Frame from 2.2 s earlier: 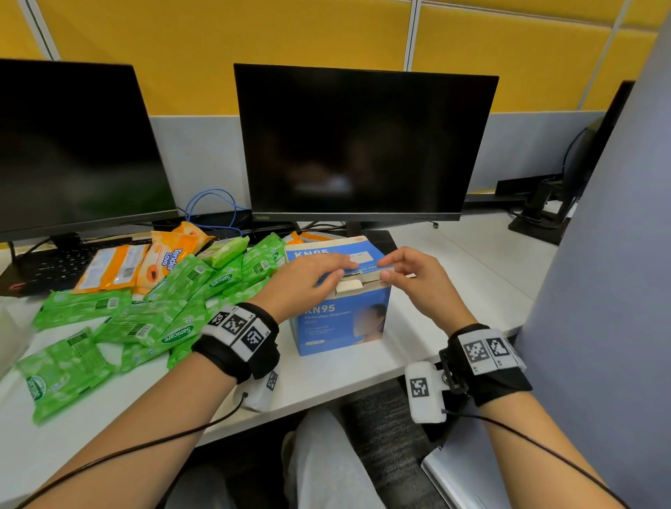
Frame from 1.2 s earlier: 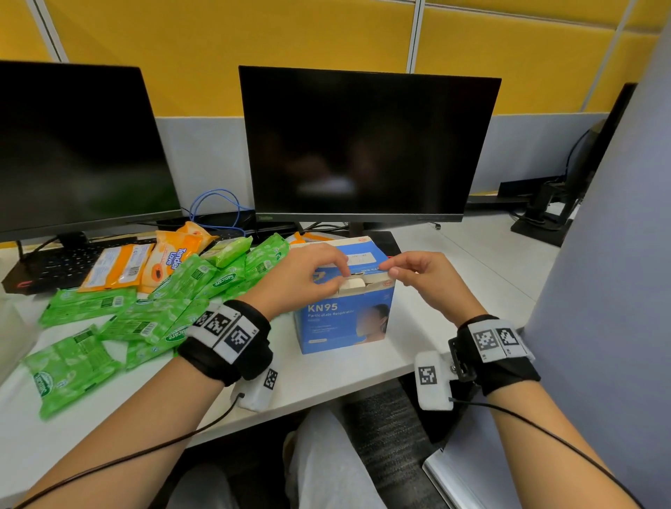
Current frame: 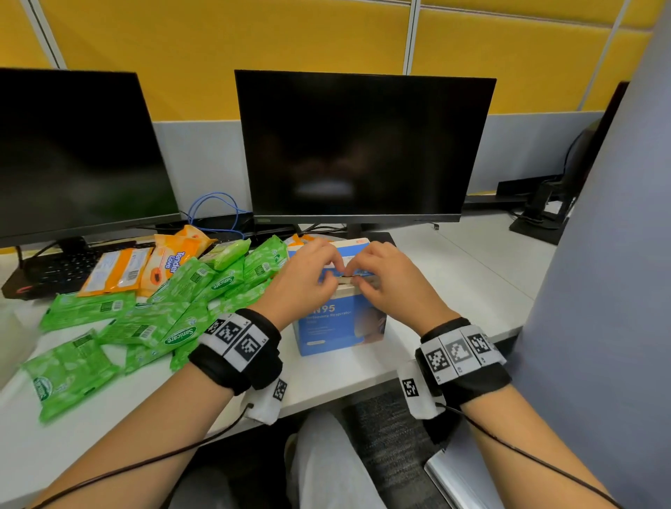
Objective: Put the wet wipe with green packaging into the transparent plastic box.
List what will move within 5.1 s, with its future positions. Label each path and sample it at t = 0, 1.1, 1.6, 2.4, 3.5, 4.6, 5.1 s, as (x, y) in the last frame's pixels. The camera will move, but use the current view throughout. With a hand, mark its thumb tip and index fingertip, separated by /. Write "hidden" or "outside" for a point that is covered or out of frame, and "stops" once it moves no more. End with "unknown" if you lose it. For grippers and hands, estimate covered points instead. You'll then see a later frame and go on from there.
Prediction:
blue KN95 mask box: (340, 300) (336, 296) (335, 296) (339, 293) (334, 295) (273, 293) (273, 293)
transparent plastic box: (10, 344) (10, 344) (10, 344) (10, 344) (10, 344) outside outside
green wet wipe pack: (70, 375) (70, 375) (70, 375) (70, 375) (70, 375) (9, 381) (128, 362)
left hand: (329, 273)/(342, 270) (331, 270)/(351, 263) (336, 257)/(350, 250) (359, 265)/(367, 259) (315, 239)/(307, 234) outside (101, 281)/(97, 286)
right hand: (354, 276)/(347, 272) (361, 281)/(352, 271) (351, 297)/(349, 285) (388, 268)/(387, 266) (334, 287)/(326, 263) (82, 386)/(65, 357) (150, 383)/(150, 349)

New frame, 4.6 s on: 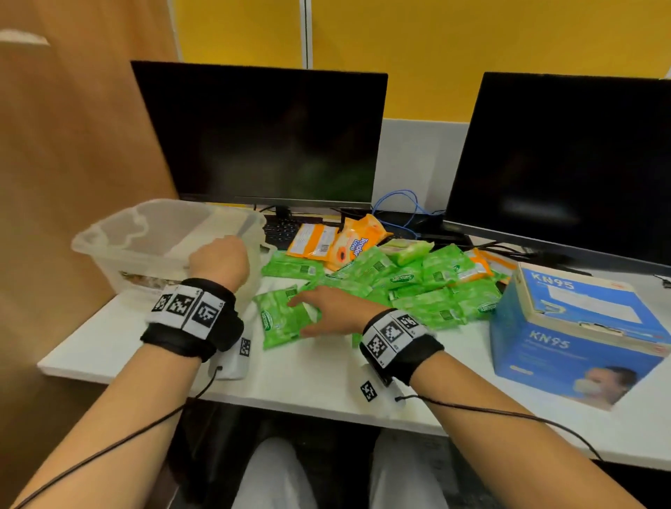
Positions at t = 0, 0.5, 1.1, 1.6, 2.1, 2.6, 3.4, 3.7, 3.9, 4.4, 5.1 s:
transparent plastic box: (173, 257) (242, 265) (286, 273) (279, 285) (279, 286) (278, 286) (269, 267) (278, 271) (281, 283) (295, 279) (298, 277)
green wet wipe pack: (285, 315) (345, 329) (424, 226) (268, 217) (229, 243) (231, 309) stops
green wet wipe pack: hidden hidden hidden hidden hidden hidden (362, 281) (365, 279) (388, 248) (284, 271) (316, 296)
left hand: (231, 258)/(229, 255) (333, 252)/(324, 255) (234, 222)/(226, 213) (229, 236)/(228, 223) (229, 246)/(244, 219) (233, 241)/(242, 216) (191, 243)/(206, 211) (198, 250)/(209, 219) (210, 257)/(222, 228) (252, 239)/(268, 231) (242, 248)/(258, 232)
right hand: (302, 333)/(290, 303) (335, 348)/(337, 318) (410, 226)/(428, 224) (298, 226)/(290, 227) (265, 257)/(279, 262) (233, 241)/(254, 278) (356, 242)/(366, 240) (354, 290)/(383, 264) (387, 242)/(392, 242) (287, 265)/(282, 251) (360, 223)/(348, 219)

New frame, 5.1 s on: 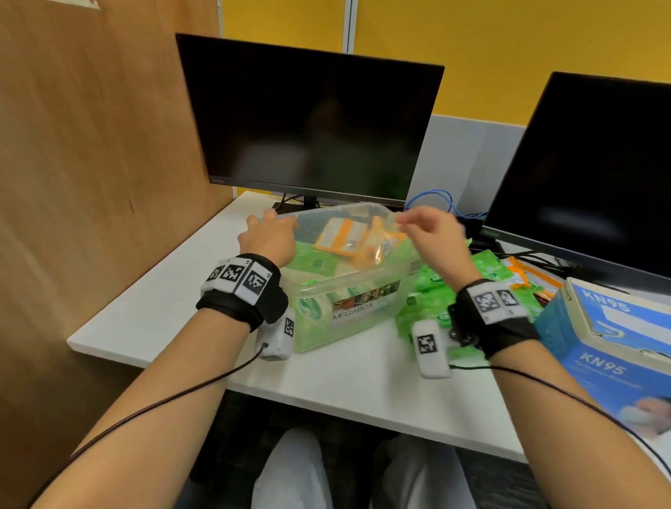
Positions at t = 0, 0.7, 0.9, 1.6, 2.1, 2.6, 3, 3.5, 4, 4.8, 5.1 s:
green wet wipe pack: (428, 307) (438, 295) (453, 250) (324, 254) (317, 286) (319, 292) (319, 292) hidden hidden hidden hidden
green wet wipe pack: (430, 331) (430, 331) (430, 331) (430, 331) (430, 331) (430, 331) (442, 329) (488, 221) (379, 215) (357, 290) (356, 292)
left hand: (280, 239)/(295, 223) (287, 238)/(300, 225) (293, 237)/(301, 224) (317, 241)/(302, 236) (300, 238)/(304, 234) (293, 238)/(301, 232) (292, 238)/(302, 233) (287, 239)/(299, 233) (278, 238)/(298, 211) (281, 236)/(305, 204) (280, 238)/(306, 205)
right hand: (407, 223)/(395, 219) (448, 296)/(446, 281) (489, 236)/(478, 223) (332, 247)/(338, 238) (333, 261)/(322, 258) (454, 314)/(444, 305) (440, 363)/(438, 316) (468, 219)/(455, 210) (355, 192)/(359, 209) (355, 279)/(360, 270) (414, 208)/(401, 205)

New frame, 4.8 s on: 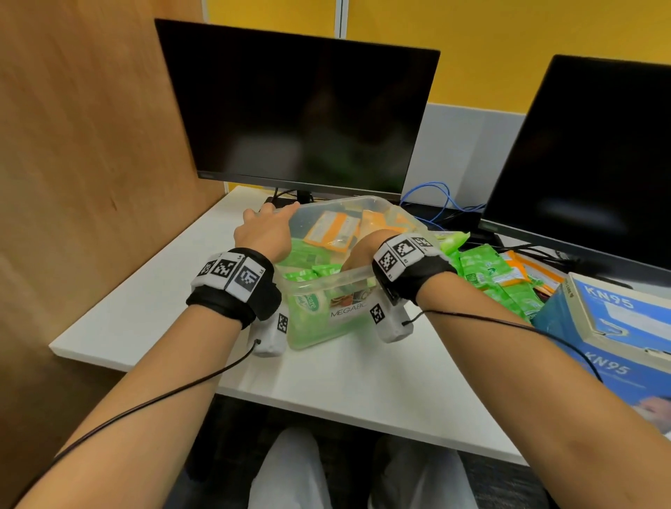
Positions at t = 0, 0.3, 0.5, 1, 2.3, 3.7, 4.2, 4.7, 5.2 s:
green wet wipe pack: (470, 328) (470, 328) (470, 328) (479, 291) (316, 283) (311, 283) (311, 283) hidden hidden
green wet wipe pack: hidden hidden hidden hidden hidden (470, 247) (365, 207) (346, 278) (345, 279)
right hand: (349, 276)/(355, 267) (408, 202)/(396, 199) (470, 284)/(494, 270) (463, 278)/(486, 264) (333, 274)/(338, 273) (494, 207)/(496, 213) (400, 181)/(391, 184) (357, 280)/(350, 266) (353, 259)/(355, 251)

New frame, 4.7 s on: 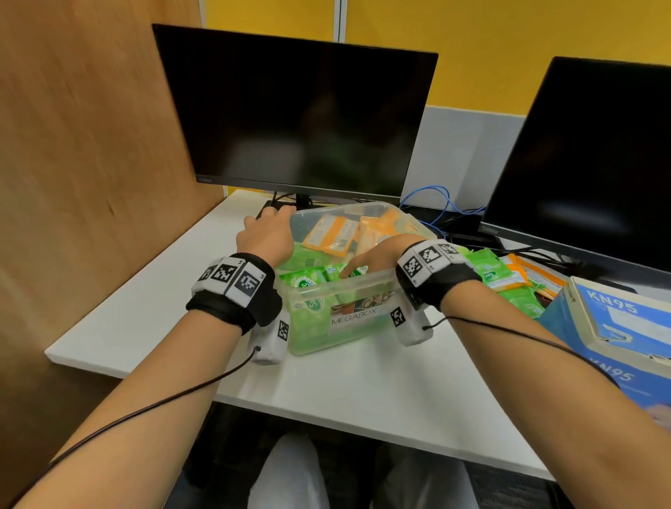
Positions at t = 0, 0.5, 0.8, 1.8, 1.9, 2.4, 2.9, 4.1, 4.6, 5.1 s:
green wet wipe pack: (438, 289) (438, 289) (438, 289) (447, 167) (394, 184) (312, 278) stops
green wet wipe pack: hidden hidden hidden (455, 276) (455, 276) hidden hidden (390, 185) (355, 268) (351, 270)
right hand: (355, 285)/(348, 271) (351, 264)/(353, 255) (459, 221)/(458, 211) (446, 184)/(456, 171) (398, 202)/(405, 181) (332, 281)/(320, 282) (341, 244)/(325, 242) (393, 197)/(388, 169) (360, 274)/(381, 271) (343, 277)/(369, 265)

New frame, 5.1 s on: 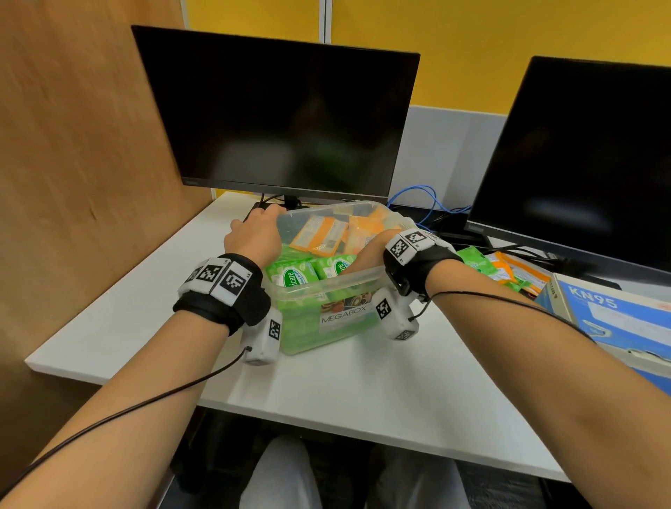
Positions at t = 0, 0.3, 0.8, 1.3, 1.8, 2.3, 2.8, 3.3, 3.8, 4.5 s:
green wet wipe pack: (335, 271) (339, 270) (344, 269) stops
green wet wipe pack: (475, 260) (475, 260) (475, 260) (455, 267) (442, 273) (434, 152) (297, 266) (311, 266) stops
pale lime-green wipe pack: hidden hidden hidden (427, 282) (427, 282) (427, 282) (427, 282) (427, 282) (418, 281) (433, 173)
left hand: (263, 232)/(280, 207) (264, 233)/(280, 208) (264, 234)/(280, 207) (269, 232)/(284, 208) (269, 232)/(285, 208) (272, 228)/(290, 206) (291, 235)/(290, 204) (314, 274)/(321, 256) (321, 278)/(319, 262) (316, 279)/(316, 269)
right hand: (328, 278)/(356, 265) (317, 276)/(315, 237) (311, 277)/(309, 267) (458, 267)/(490, 263) (444, 272)/(469, 270) (461, 152)/(462, 150) (313, 258)/(309, 266) (455, 204)/(446, 205) (434, 289)/(426, 255) (435, 190)/(475, 145)

